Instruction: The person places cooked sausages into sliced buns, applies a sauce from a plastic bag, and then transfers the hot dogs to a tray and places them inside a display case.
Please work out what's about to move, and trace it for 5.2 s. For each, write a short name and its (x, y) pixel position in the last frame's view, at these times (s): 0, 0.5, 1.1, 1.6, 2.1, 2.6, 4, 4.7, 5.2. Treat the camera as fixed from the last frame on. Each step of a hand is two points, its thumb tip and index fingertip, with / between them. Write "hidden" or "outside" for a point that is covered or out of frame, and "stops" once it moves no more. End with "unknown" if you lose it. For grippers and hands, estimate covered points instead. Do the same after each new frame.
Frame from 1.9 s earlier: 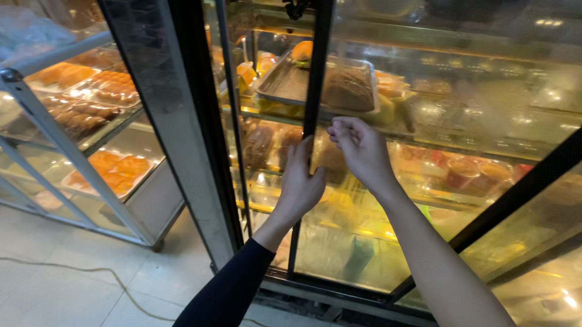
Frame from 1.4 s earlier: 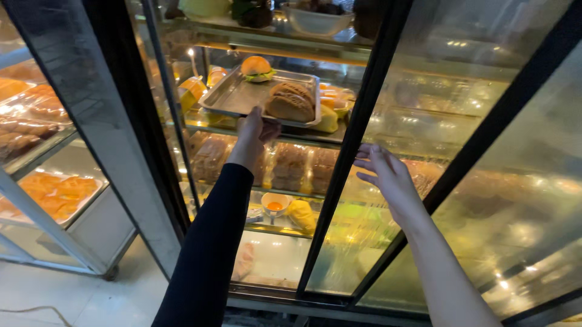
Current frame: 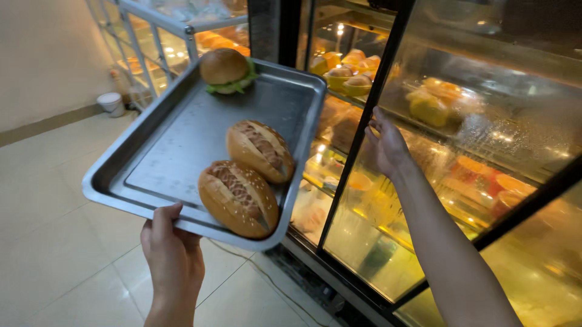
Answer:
black-framed sliding glass door: (446, 154) (404, 162) (349, 132) (285, 76) hidden hidden hidden hidden hidden
small steel tray: (214, 150) (159, 132) (136, 92) (57, 76) outside outside hidden hidden hidden
burger with lettuce: (226, 71) (144, 75) (118, 49) (29, 29) outside outside hidden hidden hidden
sesame hot dog without sauce: (260, 151) (203, 128) (172, 88) (96, 69) outside outside hidden hidden hidden
sesame hot dog without sauce: (238, 198) (204, 167) (175, 119) (106, 100) outside outside hidden hidden hidden
left hand: (174, 204)/(174, 208) (159, 192)/(158, 187) (140, 148)/(139, 142) (78, 135)/(79, 131) outside outside unknown
right hand: (379, 111)/(369, 114) (329, 108)/(326, 109) (279, 80)/(278, 77) (192, 56)/(185, 63) outside outside unknown

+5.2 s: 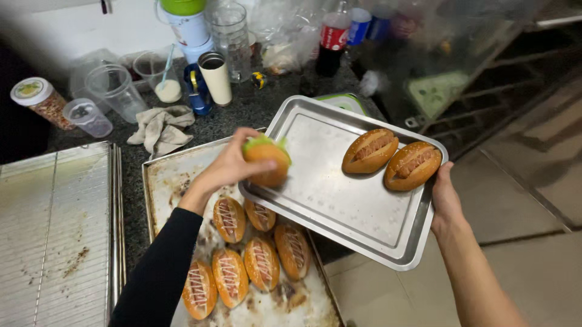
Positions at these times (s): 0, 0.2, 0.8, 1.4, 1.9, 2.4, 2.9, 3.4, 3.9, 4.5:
small steel tray: (344, 180) (348, 165) (356, 158) (334, 158) (344, 166) (333, 167) (314, 190) (318, 178) (331, 159) (341, 168)
burger with lettuce: (266, 162) (234, 115) (243, 112) stops
sesame hot dog without sauce: (370, 152) (373, 139) (379, 132) (352, 130) (360, 139) (350, 141) (333, 157) (337, 146) (355, 134) (366, 142)
sesame hot dog without sauce: (413, 165) (412, 153) (416, 140) (390, 138) (399, 146) (389, 147) (374, 156) (377, 148) (393, 142) (406, 149)
hot dog with zigzag sauce: (229, 219) (229, 219) (229, 219) (229, 219) (228, 207) (222, 168) (310, 146) (312, 140) (320, 125) (330, 134)
hot dog with zigzag sauce: (260, 214) (260, 214) (260, 214) (260, 214) (260, 214) (260, 214) (260, 214) (260, 214) (261, 214) (209, 184)
left hand: (274, 167)/(260, 135) (236, 109)/(212, 108) (244, 107)/(222, 108) (208, 183)/(193, 173) (250, 214)/(201, 192) (239, 184)/(192, 141) (312, 172)/(303, 110) (311, 159)/(291, 103) (260, 204)/(222, 190) (227, 192)/(174, 170)
right hand: (448, 162)/(416, 160) (445, 147)/(413, 149) (445, 129)/(418, 136) (420, 126)/(392, 129) (430, 136)/(401, 139) (419, 137)/(389, 139) (402, 139)/(375, 145) (407, 135)/(378, 138) (424, 133)/(394, 134) (437, 138)/(406, 140)

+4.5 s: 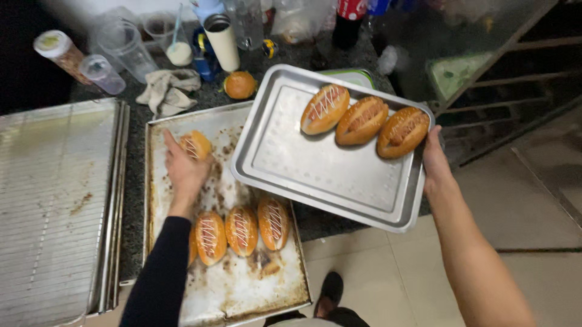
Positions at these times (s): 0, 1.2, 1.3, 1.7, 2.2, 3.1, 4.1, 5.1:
small steel tray: (332, 145) (298, 149) (299, 150) (297, 157) (299, 160) (281, 136) (272, 160) (317, 133)
sesame hot dog without sauce: (361, 121) (315, 118) (312, 118) (308, 125) (305, 128) (296, 108) (284, 126) (333, 109)
sesame hot dog without sauce: (402, 133) (357, 121) (354, 122) (349, 125) (346, 129) (335, 114) (325, 127) (374, 119)
hot dog with zigzag sauce: (325, 109) (277, 112) (275, 115) (270, 123) (268, 127) (260, 103) (248, 123) (299, 99)
hot dog with zigzag sauce: (194, 147) (237, 108) (235, 110) (233, 122) (230, 125) (225, 96) (207, 124) (265, 89)
hot dog with zigzag sauce: (191, 245) (174, 237) (176, 232) (176, 226) (203, 184) (204, 147) (190, 183) (239, 136)
hot dog with zigzag sauce: (210, 237) (210, 237) (210, 237) (210, 237) (210, 237) (215, 221) (242, 174) (273, 144)
hot dog with zigzag sauce: (241, 231) (241, 231) (241, 231) (241, 231) (241, 231) (241, 231) (241, 231) (246, 217)
left hand: (212, 156)/(161, 129) (181, 229)/(140, 204) (197, 244)/(151, 217) (197, 243)/(155, 206) (221, 204)/(189, 143) (233, 242)/(186, 205) (244, 202)/(219, 141) (259, 237)/(218, 201)
right hand: (435, 124)/(404, 123) (386, 109)/(361, 113) (382, 109)/(356, 111) (376, 111)/(353, 114) (372, 114)/(348, 117) (364, 103)/(343, 106) (354, 114)/(329, 118) (405, 113)/(380, 110)

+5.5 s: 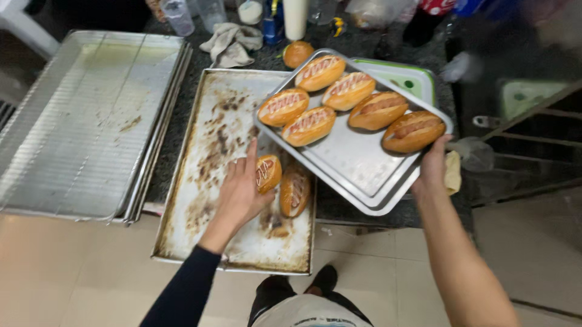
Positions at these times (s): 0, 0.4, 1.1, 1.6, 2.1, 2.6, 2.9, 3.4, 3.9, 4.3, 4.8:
small steel tray: (353, 129) (341, 131) (364, 112) (370, 124) (299, 158) (105, 264) outside hidden hidden hidden hidden
sesame hot dog without sauce: (377, 111) (369, 111) (393, 99) (399, 110) (326, 135) (107, 236) outside hidden hidden hidden hidden
sesame hot dog without sauce: (413, 133) (406, 132) (425, 127) (431, 137) (364, 152) (184, 208) outside outside outside hidden hidden
hot dog with zigzag sauce: (348, 91) (338, 92) (367, 74) (372, 85) (292, 114) (58, 221) outside hidden hidden hidden hidden
hot dog with zigzag sauce: (320, 73) (307, 74) (340, 51) (346, 63) (256, 95) (1, 214) outside hidden hidden hidden hidden
hot dog with zigzag sauce: (283, 106) (272, 112) (296, 82) (303, 93) (219, 142) outside outside hidden hidden hidden hidden
hot dog with zigzag sauce: (308, 125) (297, 130) (318, 105) (324, 115) (252, 164) (16, 326) outside hidden hidden hidden hidden
hot dog with zigzag sauce: (266, 174) (354, 149) (348, 127) (353, 137) (286, 176) (94, 299) outside hidden hidden hidden hidden
hot dog with zigzag sauce: (294, 191) (294, 191) (297, 180) (292, 181) (368, 238) (167, 296) outside outside hidden hidden hidden
left hand: (274, 194)/(251, 137) (345, 171)/(362, 108) (305, 194)/(275, 159) (299, 198)/(271, 152) (343, 247)/(366, 181) outside outside outside outside unknown
right hand: (449, 134)/(422, 130) (443, 135)/(414, 127) (460, 137)/(433, 123) (466, 145)/(438, 130) (397, 153)/(364, 144) (224, 187)/(203, 184) (25, 252)/(16, 244) outside outside unknown

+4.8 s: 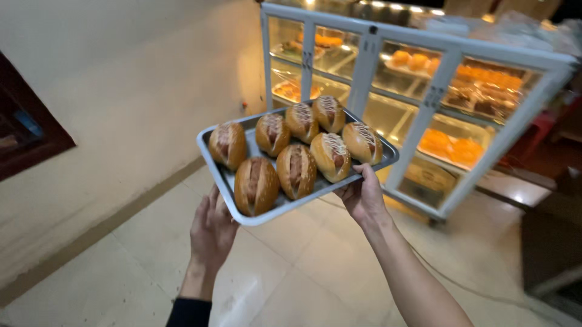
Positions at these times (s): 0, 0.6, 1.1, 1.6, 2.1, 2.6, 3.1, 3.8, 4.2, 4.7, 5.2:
small steel tray: (296, 156) (325, 44) outside outside outside outside outside outside outside (313, 1) outside
sesame hot dog without sauce: (296, 170) (308, 45) outside outside outside outside outside outside outside outside outside
sesame hot dog without sauce: (256, 185) (278, 54) outside outside outside outside outside outside outside outside outside
hot dog with zigzag sauce: (330, 156) (339, 46) outside outside outside outside outside outside outside outside outside
hot dog with zigzag sauce: (362, 143) (369, 46) outside outside outside outside outside outside outside (341, 2) (342, 2)
hot dog with zigzag sauce: (329, 114) (358, 26) outside outside outside outside outside outside outside outside outside
hot dog with zigzag sauce: (301, 122) (327, 7) outside outside outside outside outside outside outside outside outside
hot dog with zigzag sauce: (272, 133) (304, 8) outside outside outside outside outside outside outside outside outside
hot dog with zigzag sauce: (227, 144) (275, 27) outside outside outside outside outside outside outside outside outside
white-framed glass cabinet door: (333, 77) (333, 77) (333, 77) (333, 77) (333, 77) (350, 65) (343, 95) (345, 121) (440, 101) stops
white-framed glass cabinet door: (286, 65) (286, 65) (286, 65) (286, 65) (286, 65) (286, 65) (286, 65) (286, 65) (248, 56) (245, 73) (252, 66)
left hand: (207, 195)/(227, 178) (239, 85)/(243, 87) (271, 18)/(280, 23) (278, 18)/(285, 24) (299, 9)/outside (310, 12)/outside (307, 29)/(309, 15) (311, 53)/(319, 49) (307, 71)/(312, 69) (293, 83)/(292, 85) (286, 79)/(286, 80)
right hand: (355, 165)/(343, 161) (360, 79)/(353, 76) (358, 29)/(354, 30) (353, 29)/(348, 31) (336, 74)/(331, 82) (334, 81)/(329, 88) (318, 99)/(321, 107) (337, 51)/(357, 60) (331, 28)/(335, 42) (348, 30)/(345, 33) (346, 31)/(343, 31)

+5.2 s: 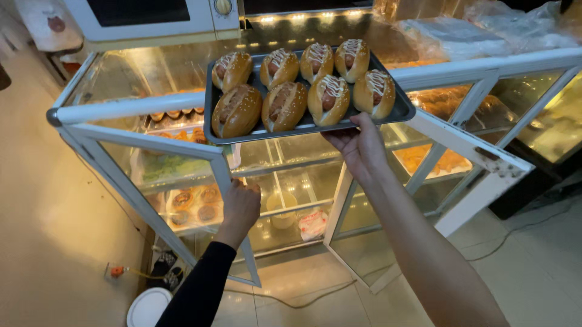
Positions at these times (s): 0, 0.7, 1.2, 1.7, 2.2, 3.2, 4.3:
small steel tray: (305, 96) (324, 185) (315, 195) (322, 143) (329, 116) (331, 109) (331, 109)
sesame hot dog without sauce: (285, 106) (304, 204) (304, 205) (314, 148) (324, 125) stops
sesame hot dog without sauce: (236, 111) (263, 208) (272, 208) (289, 150) (304, 130) (310, 126) (310, 126)
hot dog with zigzag sauce: (328, 100) (343, 200) (334, 202) (338, 142) (345, 115) (348, 110) (348, 110)
hot dog with zigzag sauce: (374, 94) (382, 195) (362, 200) (358, 140) (362, 110) (364, 104) (364, 104)
hot dog with zigzag sauce: (352, 60) (365, 154) (353, 169) (350, 123) (353, 90) (355, 81) (355, 81)
hot dog with zigzag sauce: (316, 63) (340, 158) (334, 166) (336, 121) (340, 90) (342, 84) (342, 84)
hot dog with zigzag sauce: (279, 69) (305, 163) (307, 170) (314, 127) (322, 99) stops
hot dog with zigzag sauce: (232, 71) (262, 163) (274, 171) (288, 125) (299, 103) (302, 98) (302, 98)
white-framed glass cabinet door: (414, 209) (414, 209) (414, 209) (414, 209) (414, 209) (414, 209) (403, 112)
white-framed glass cabinet door: (173, 204) (166, 182) (166, 182) (166, 182) (166, 182) (166, 182) hidden
left hand: (252, 199)/(252, 199) (272, 230)/(275, 220) (275, 231)/(275, 224) (291, 168)/(291, 166) (310, 141)/(307, 141) (318, 136)/(321, 140) (420, 104)/(418, 88)
right hand: (355, 116)/(344, 115) (357, 217)/(348, 210) (349, 226)/(342, 227) (354, 167)/(348, 170) (362, 129)/(355, 134) (373, 119)/(367, 125) (448, 128)/(440, 127)

